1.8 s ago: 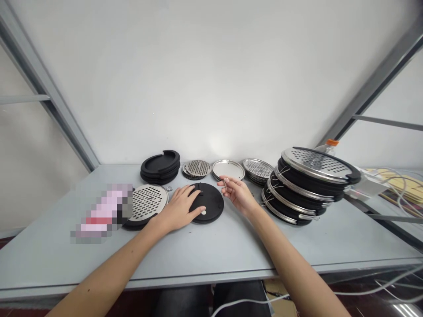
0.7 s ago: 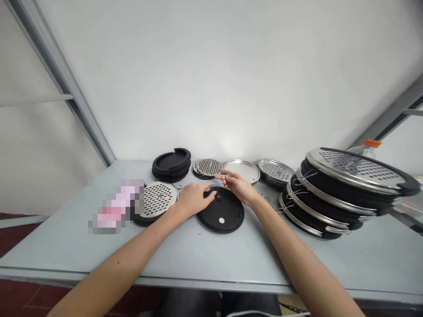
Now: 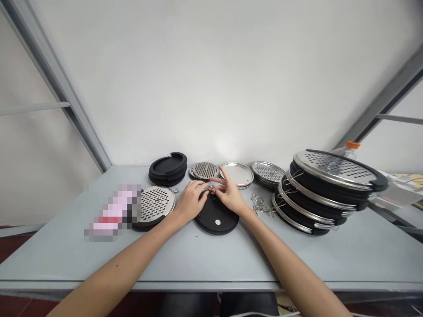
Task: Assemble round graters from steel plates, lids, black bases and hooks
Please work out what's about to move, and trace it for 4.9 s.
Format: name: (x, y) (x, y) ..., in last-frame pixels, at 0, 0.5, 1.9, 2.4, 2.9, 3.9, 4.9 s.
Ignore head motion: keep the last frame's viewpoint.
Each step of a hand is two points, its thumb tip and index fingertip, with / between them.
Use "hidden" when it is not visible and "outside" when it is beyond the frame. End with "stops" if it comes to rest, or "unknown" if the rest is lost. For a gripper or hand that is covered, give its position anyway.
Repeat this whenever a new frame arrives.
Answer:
right hand: (212, 190)/(219, 166) (210, 191)/(210, 174) (215, 181)/(210, 181) (215, 183)/(213, 182) (212, 188)/(210, 186) (212, 186)/(210, 184) (210, 189)/(208, 188)

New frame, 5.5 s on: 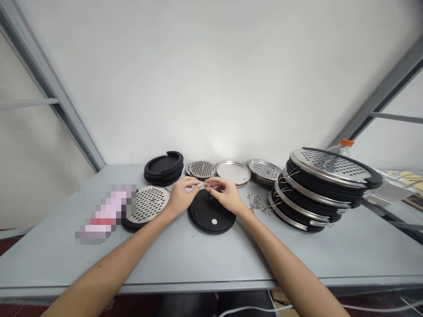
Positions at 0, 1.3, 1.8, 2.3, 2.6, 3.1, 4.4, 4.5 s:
round grater with black base and perforated steel lid: (212, 210) (209, 218) stops
left hand: (202, 184)/(205, 184) (208, 200)/(206, 190) (206, 198)/(201, 190) (206, 200)/(202, 193) (207, 199)/(204, 192) stops
right hand: (207, 187)/(204, 182) (211, 193)/(203, 189) (210, 193)/(203, 189) (212, 193)/(204, 192) (212, 192)/(204, 191) (211, 192)/(204, 193) stops

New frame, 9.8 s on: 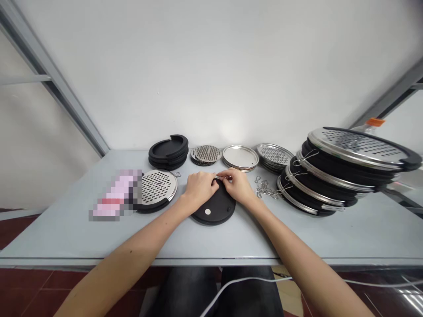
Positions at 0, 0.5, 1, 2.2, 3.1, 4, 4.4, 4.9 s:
round grater with black base and perforated steel lid: (213, 201) (216, 196) hidden (214, 189) stops
small wire hook: (220, 178) (224, 172) (225, 173) (225, 171) stops
left hand: (213, 181)/(215, 178) (216, 198)/(217, 171) unknown
right hand: (223, 178)/(216, 176) (226, 168)/(224, 165) (228, 165)/(226, 164) (230, 172)/(223, 165) (228, 173)/(223, 166) stops

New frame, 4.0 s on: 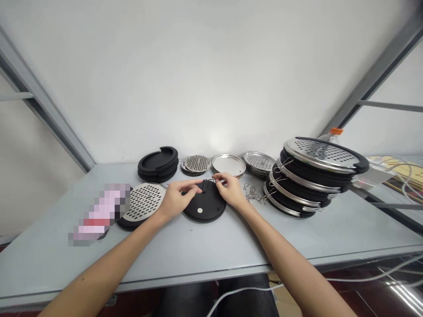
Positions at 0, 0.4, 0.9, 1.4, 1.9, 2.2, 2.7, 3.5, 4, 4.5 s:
round grater with black base and perforated steel lid: (204, 200) (204, 200) (205, 200) (205, 199) (200, 182) (199, 184) (199, 183) (196, 181) (201, 187) (205, 195)
left hand: (198, 189)/(204, 181) (196, 190)/(202, 178) (207, 209)/(202, 171) (206, 224)/(206, 181) (191, 176)/(197, 170) (190, 173)/(203, 181) (193, 176)/(195, 174) (193, 177)/(191, 178) (197, 182)/(198, 181) (194, 179)/(192, 170)
right hand: (218, 182)/(212, 178) (218, 182)/(212, 179) (217, 183)/(212, 179) (218, 175)/(214, 176) (222, 170)/(212, 168) (216, 176)/(212, 170) (216, 176)/(218, 177) (211, 180)/(210, 177) (215, 179)/(216, 182) (214, 176)/(214, 185)

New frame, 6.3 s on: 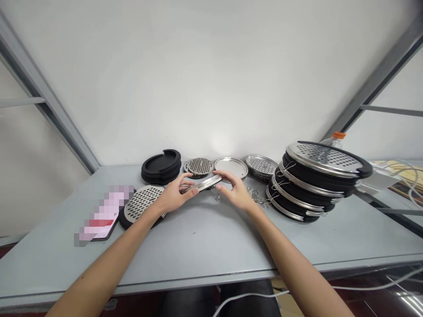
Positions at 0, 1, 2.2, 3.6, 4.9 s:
small wire hook: (216, 195) (212, 193) (221, 185) stops
left hand: (197, 190)/(194, 175) (196, 188)/(189, 164) (194, 182)/(181, 159) (195, 186)/(189, 165) (197, 187)/(199, 179)
right hand: (215, 186)/(213, 173) (217, 182)/(216, 179) (225, 175)/(217, 175) stops

